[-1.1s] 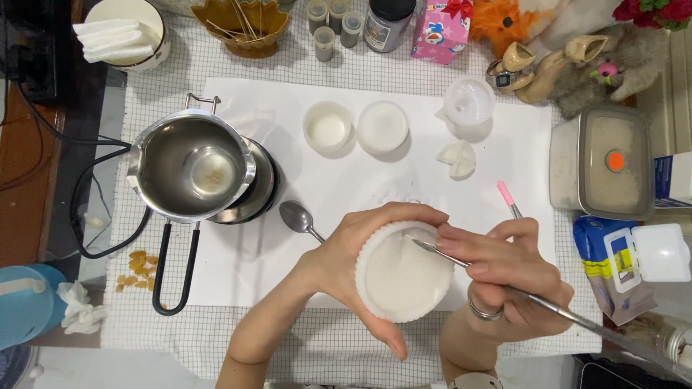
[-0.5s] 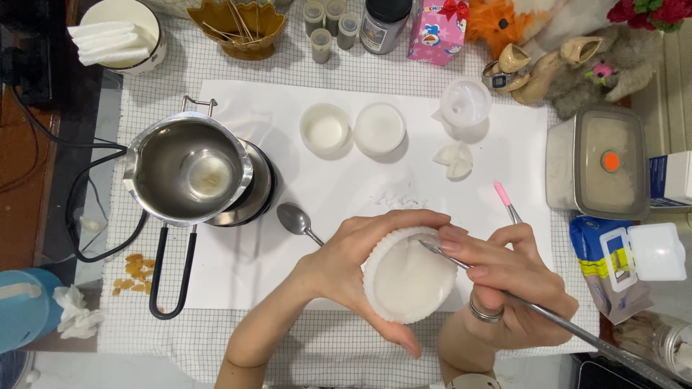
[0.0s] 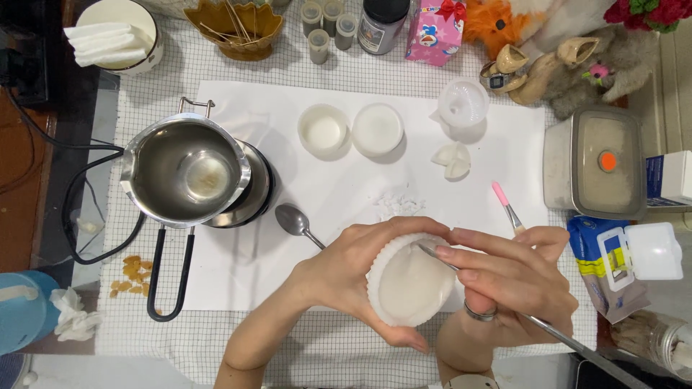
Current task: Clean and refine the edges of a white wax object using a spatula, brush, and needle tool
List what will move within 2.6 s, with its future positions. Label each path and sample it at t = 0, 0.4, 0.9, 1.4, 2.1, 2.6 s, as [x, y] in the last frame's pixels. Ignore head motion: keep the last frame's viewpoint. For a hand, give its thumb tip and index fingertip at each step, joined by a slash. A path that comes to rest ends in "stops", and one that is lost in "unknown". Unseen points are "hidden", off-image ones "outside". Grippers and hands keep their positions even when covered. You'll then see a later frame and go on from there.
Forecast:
round white ribbed wax piece: [411, 280] [406, 293] [393, 295] [399, 281] [412, 273] [420, 274]
long thin metal spatula tool: [536, 321] [538, 321] [543, 309] [560, 293] [538, 309] [553, 300]
left hand: [417, 352]/[442, 231] [402, 364]/[436, 243] [376, 365]/[433, 252] [394, 362]/[434, 237] [422, 344]/[440, 218] [419, 345]/[444, 212]
right hand: [477, 299]/[465, 281] [474, 299]/[459, 287] [474, 294]/[454, 284] [510, 293]/[495, 279] [484, 287]/[471, 275] [496, 282]/[490, 275]

